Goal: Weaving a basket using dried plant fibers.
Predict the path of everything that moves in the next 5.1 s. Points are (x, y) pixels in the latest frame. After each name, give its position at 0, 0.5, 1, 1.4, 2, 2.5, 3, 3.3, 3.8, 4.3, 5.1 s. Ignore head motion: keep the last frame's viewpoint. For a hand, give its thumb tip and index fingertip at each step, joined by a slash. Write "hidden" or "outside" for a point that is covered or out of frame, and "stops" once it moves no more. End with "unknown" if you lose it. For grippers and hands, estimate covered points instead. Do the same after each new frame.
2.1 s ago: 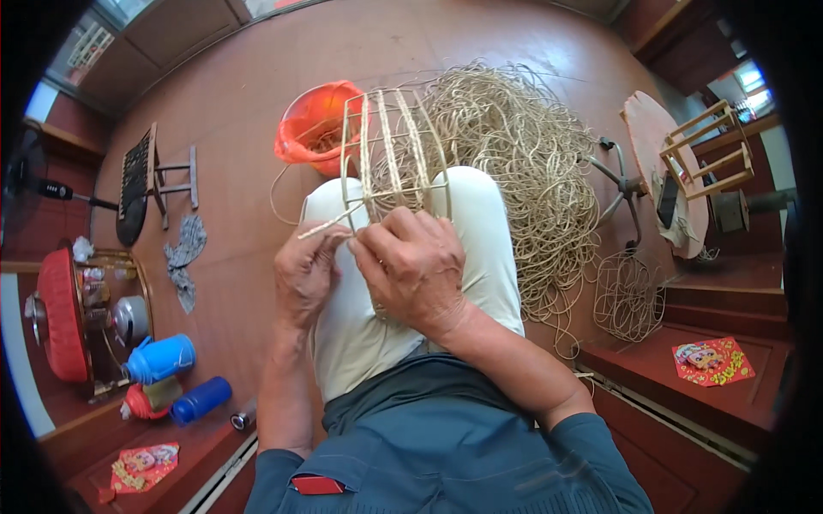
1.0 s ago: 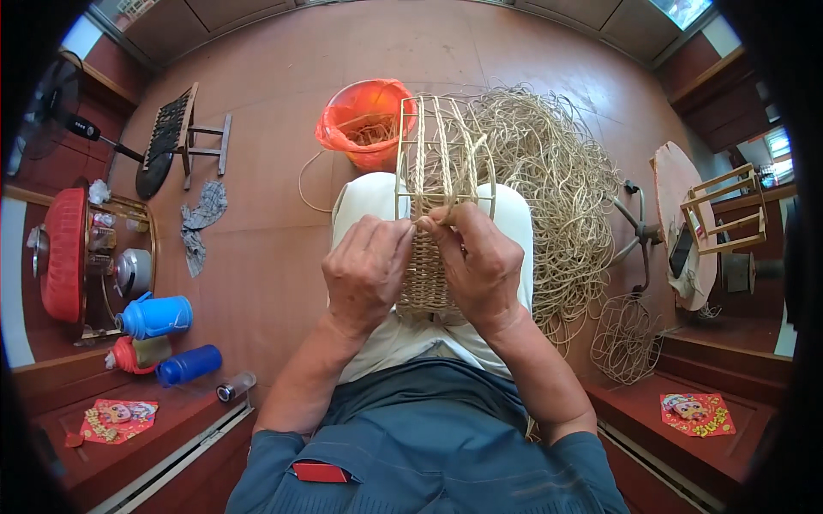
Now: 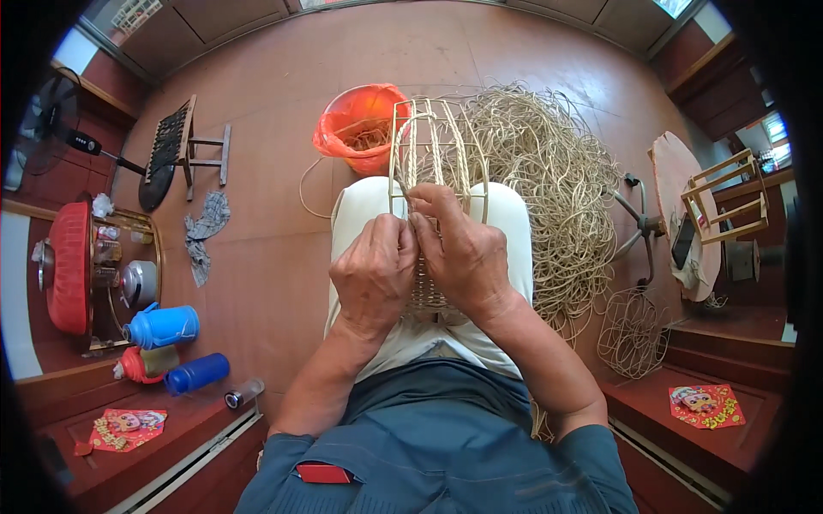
partly woven wire-frame basket: (438, 182) (443, 188) (438, 214) (442, 202) (437, 199) (439, 196) (438, 191) (439, 187) (436, 186) (438, 199) (437, 227)
dried fiber weaving strand: (397, 161) (398, 159) (438, 204) (497, 213) (454, 204) (404, 214) (524, 232) (540, 228) (488, 227) (485, 243) (542, 240)
left hand: (407, 227)/(399, 235) (413, 239)/(413, 228) (416, 243)/(422, 225) (445, 233)/(453, 223) (454, 237)/(455, 232) (454, 235)/(455, 228) (481, 233)/(473, 229) (490, 227)/(473, 231) (489, 224)/(471, 226) (483, 226)/(471, 228) (447, 222)/(455, 212)
right hand: (421, 219)/(418, 193) (419, 222)/(418, 162) (463, 238)/(466, 218) (565, 213)/(570, 195) (466, 223)/(476, 187) (469, 221)/(485, 199) (579, 221)/(584, 211) (574, 239)/(571, 227) (485, 232)/(478, 221) (487, 240)/(485, 233) (482, 246)/(487, 240)

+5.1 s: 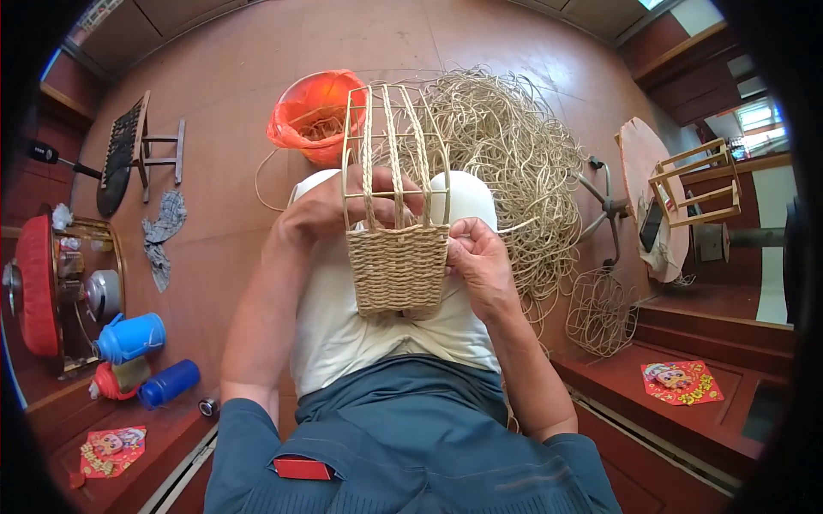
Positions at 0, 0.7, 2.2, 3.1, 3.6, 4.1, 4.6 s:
partly woven wire-frame basket: (397, 218) (407, 215) (399, 188) (392, 215) (393, 215) (399, 199) (404, 193)
dried fiber weaving strand: (508, 229) (466, 228) (434, 223) (362, 235) (402, 176) (452, 201) (455, 196)
left hand: (407, 214)/(416, 202) (416, 226)/(439, 213) (414, 225)/(431, 205) (322, 249)/(301, 265) (395, 127)/(375, 148) (390, 210)/(375, 160) (402, 215)/(373, 148)
right hand: (445, 236)/(450, 230) (442, 236)/(451, 226) (438, 230)/(442, 205) (427, 238)/(434, 214) (398, 262)/(414, 207) (397, 256)/(413, 204) (407, 251)/(414, 208)

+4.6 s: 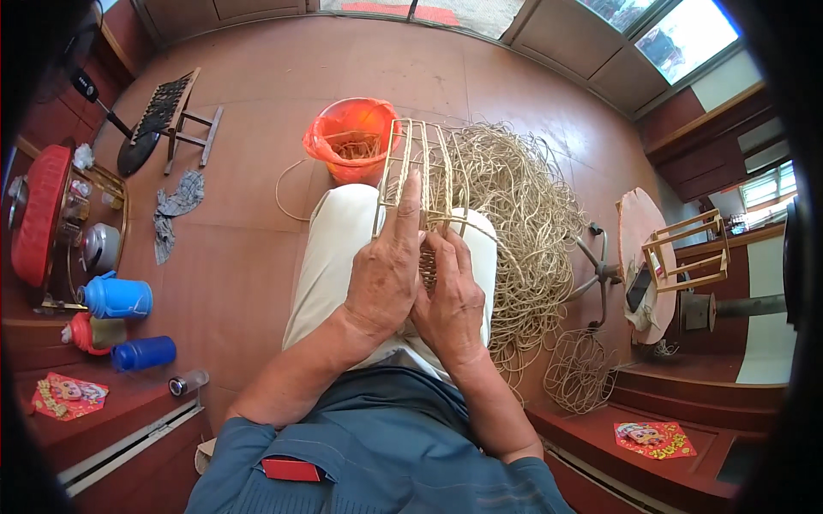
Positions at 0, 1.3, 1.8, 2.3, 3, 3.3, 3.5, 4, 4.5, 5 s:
dried fiber weaving strand: (469, 225) (420, 207) (410, 203) (399, 221) (378, 245) (379, 222) (381, 206) (401, 222) (390, 225) (382, 234)
left hand: (420, 235)/(410, 170) (417, 170)/(427, 168) (366, 225)/(366, 180) (381, 255)/(404, 212) (366, 256)/(363, 252) (396, 253)/(385, 251) (372, 198)/(355, 216) (345, 191)/(370, 193) (378, 251)/(396, 212) (360, 234)/(364, 223)
right hand: (417, 269)/(431, 232) (380, 284)/(393, 226) (389, 275)/(396, 230) (394, 270)/(399, 230) (390, 260)/(397, 230) (388, 242)/(403, 234) (389, 232)/(405, 235) (389, 242)/(393, 228) (400, 249)/(391, 229) (387, 247)/(392, 231)

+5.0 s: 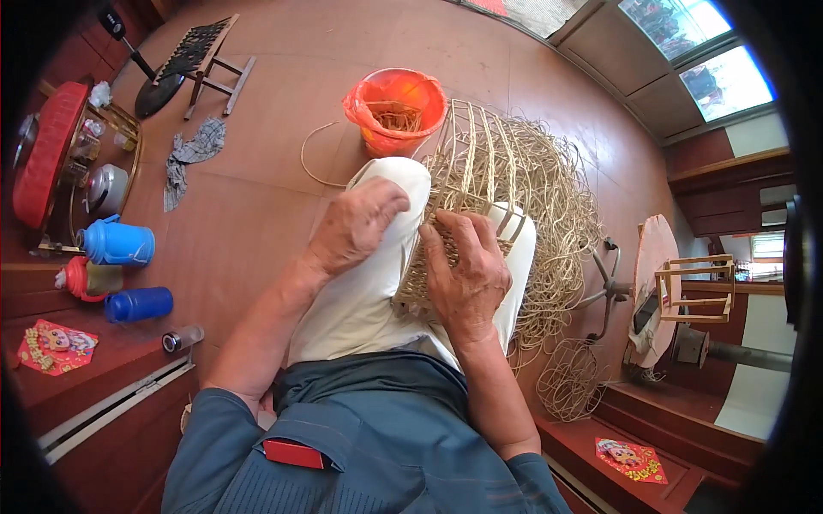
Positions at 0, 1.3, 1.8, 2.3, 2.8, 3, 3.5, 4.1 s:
partly woven wire-frame basket: (468, 206) (467, 210) (455, 218) (456, 214) (467, 199) (456, 207) (460, 216) (453, 205)
dried fiber weaving strand: (430, 216) hidden (497, 233) (442, 189) (443, 189) (455, 195) (493, 230) (486, 237)
left hand: (403, 211)/(408, 200) (440, 263)/(439, 250) (433, 218)/(433, 213) (437, 221)/(437, 214) (436, 228)/(435, 213) (436, 228)/(437, 211) (459, 232)/(476, 222) (473, 229)/(477, 222)
right hand: (433, 230)/(441, 214) (438, 241)/(441, 218) (475, 216)/(480, 210) (474, 216)/(491, 181) (452, 218)/(481, 162) (455, 225)/(483, 189) (506, 236)/(523, 224) (487, 242)/(503, 205)

